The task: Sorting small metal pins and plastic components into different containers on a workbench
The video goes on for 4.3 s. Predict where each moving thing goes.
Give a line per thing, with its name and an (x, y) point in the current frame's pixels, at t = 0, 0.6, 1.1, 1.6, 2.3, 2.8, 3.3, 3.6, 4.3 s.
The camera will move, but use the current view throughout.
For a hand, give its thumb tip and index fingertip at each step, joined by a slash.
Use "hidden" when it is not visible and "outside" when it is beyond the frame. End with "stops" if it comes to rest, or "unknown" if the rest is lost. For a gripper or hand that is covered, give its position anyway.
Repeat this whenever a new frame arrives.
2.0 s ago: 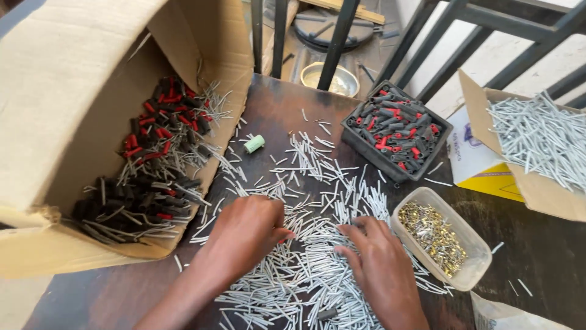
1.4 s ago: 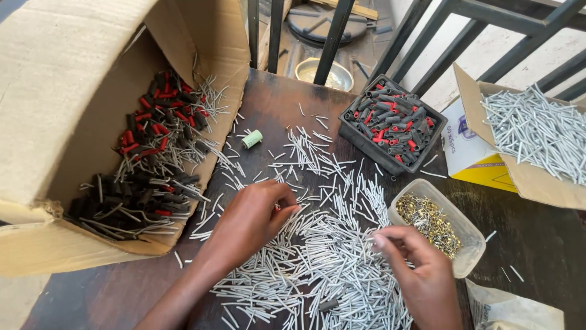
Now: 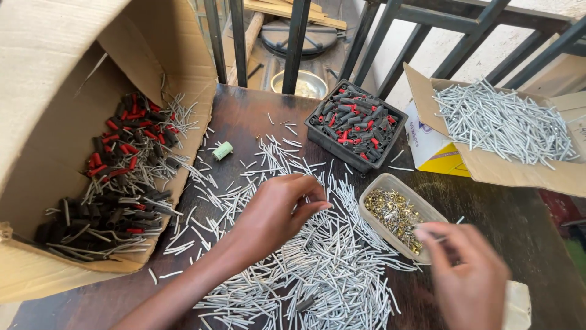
red plastic sleeve: hidden hidden (246, 221) (246, 221) (255, 210) (268, 172) (334, 206) (408, 203) hidden
left hand: (328, 206)/(322, 206) (390, 117)/(379, 114) (341, 111)/(339, 98) (261, 176)/(254, 177) (245, 211)/(249, 214) (272, 177)/(268, 179) (335, 210)/(332, 205) (406, 203)/(404, 199) (344, 103)/(352, 107)
right hand: (419, 235)/(418, 228) (552, 151)/(557, 152) (538, 125)/(534, 123) (332, 206)/(329, 200) (307, 246)/(311, 224) (327, 214)/(323, 209) (450, 173)/(450, 165) (516, 133)/(519, 133) (515, 130)/(519, 124)

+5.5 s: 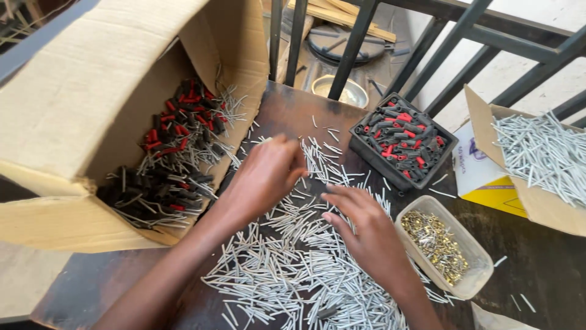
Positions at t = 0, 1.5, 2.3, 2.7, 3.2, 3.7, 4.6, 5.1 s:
pile of grey pins: (316, 270) (316, 270) (316, 270) (316, 270) (316, 270) (316, 270) (303, 263) (329, 265)
left hand: (306, 172)/(299, 169) (338, 207)/(335, 179) (427, 195)/(429, 187) (328, 206)/(323, 201) (269, 181)/(270, 182) (274, 195)/(278, 195) (269, 153)/(266, 147) (266, 149)/(264, 144)
right hand: (326, 213)/(322, 193) (396, 225)/(390, 221) (549, 177)/(546, 171) (368, 226)/(358, 217) (356, 228)/(354, 225) (354, 229)/(353, 224) (300, 248)/(309, 200) (251, 276)/(242, 257)

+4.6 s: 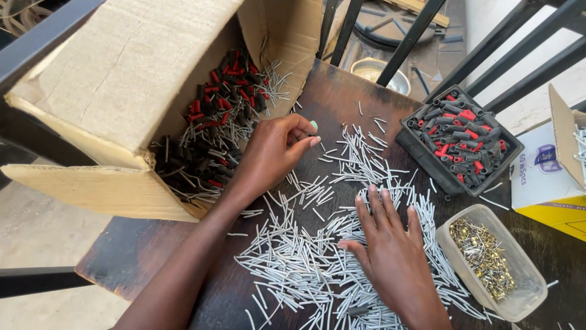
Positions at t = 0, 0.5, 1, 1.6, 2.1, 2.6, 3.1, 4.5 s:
pile of grey pins: (343, 261) (372, 268) (364, 265) (381, 269) (393, 266) (375, 256) stops
left hand: (319, 141)/(316, 134) (318, 137)/(316, 131) (322, 142)/(320, 140) (353, 209)/(349, 206) (358, 310)/(354, 295) (360, 216)/(360, 211) (378, 216)/(371, 210) (329, 159)/(331, 147)
right hand: (338, 244)/(354, 196) (286, 265)/(280, 246) (360, 248)/(356, 230) (419, 322)/(432, 287) (389, 320)/(422, 274) (423, 259)/(418, 238) (417, 263)/(416, 257) outside

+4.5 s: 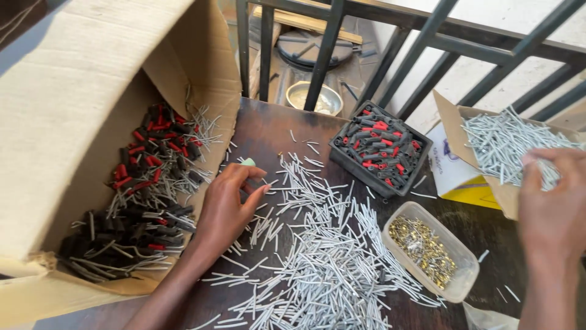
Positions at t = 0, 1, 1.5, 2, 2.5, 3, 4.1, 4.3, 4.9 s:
left hand: (265, 189)/(265, 177) (301, 223)/(299, 199) (294, 216)/(289, 203) (284, 206)/(290, 194) (287, 200)/(285, 200) (289, 204)/(288, 203) (306, 209)/(306, 211) (304, 209)/(307, 205) (295, 200)/(299, 191)
right hand: (533, 163)/(526, 158) (323, 215)/(324, 195) (316, 216)/(311, 208) (320, 217)/(311, 208) (324, 215)/(323, 202) (327, 212)/(328, 193) (323, 221)/(325, 216) (326, 224)/(326, 219) (330, 226)/(331, 214)

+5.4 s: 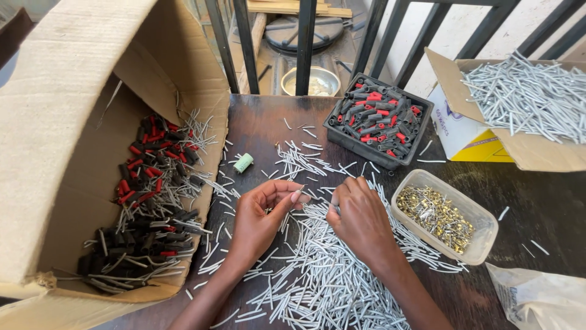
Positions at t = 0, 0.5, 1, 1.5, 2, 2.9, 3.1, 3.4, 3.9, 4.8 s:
pile of grey pins: (334, 270) (334, 270) (334, 270) (334, 270) (334, 270) (334, 270) (334, 270) (334, 270) (334, 270) (342, 255)
small bunch of grey pins: hidden hidden hidden hidden hidden (448, 230) (528, 155) (557, 108) hidden hidden
left hand: (300, 196)/(304, 187) (317, 204)/(321, 199) (447, 184)/(454, 171) (330, 201)/(334, 194) (410, 267)/(397, 249) (384, 113)/(387, 110) (394, 89)/(396, 81) (383, 93)/(378, 86) (314, 178)/(312, 166) (299, 197)/(296, 187)
right hand: (333, 210)/(337, 205) (402, 174)/(403, 171) outside (491, 162)/(487, 168) (430, 264)/(433, 251) (472, 250)/(469, 241) (560, 165)/(558, 166) (572, 104)/(570, 108) (458, 172)/(446, 165) (363, 269)/(360, 249)

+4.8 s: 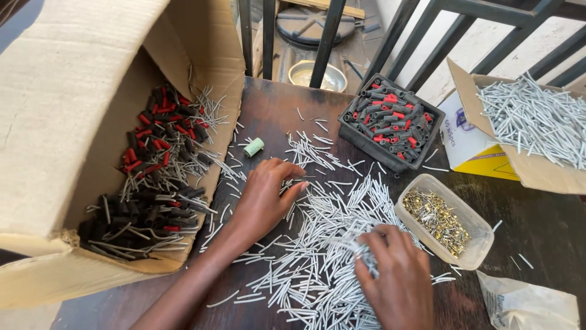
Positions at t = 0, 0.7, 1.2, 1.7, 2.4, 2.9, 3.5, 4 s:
left hand: (305, 186)/(303, 175) (283, 177)/(282, 164) (296, 187)/(293, 180) (311, 186)/(307, 180) (312, 179)/(304, 169) (303, 176)/(301, 177) (305, 179)/(303, 180) (316, 178)/(315, 179)
right hand: (359, 262)/(359, 243) (337, 252)/(347, 229) (337, 263)/(325, 254) (364, 252)/(365, 241) (369, 255)/(371, 249) (367, 253)/(368, 248) (367, 255)/(367, 250) (381, 253)/(381, 248)

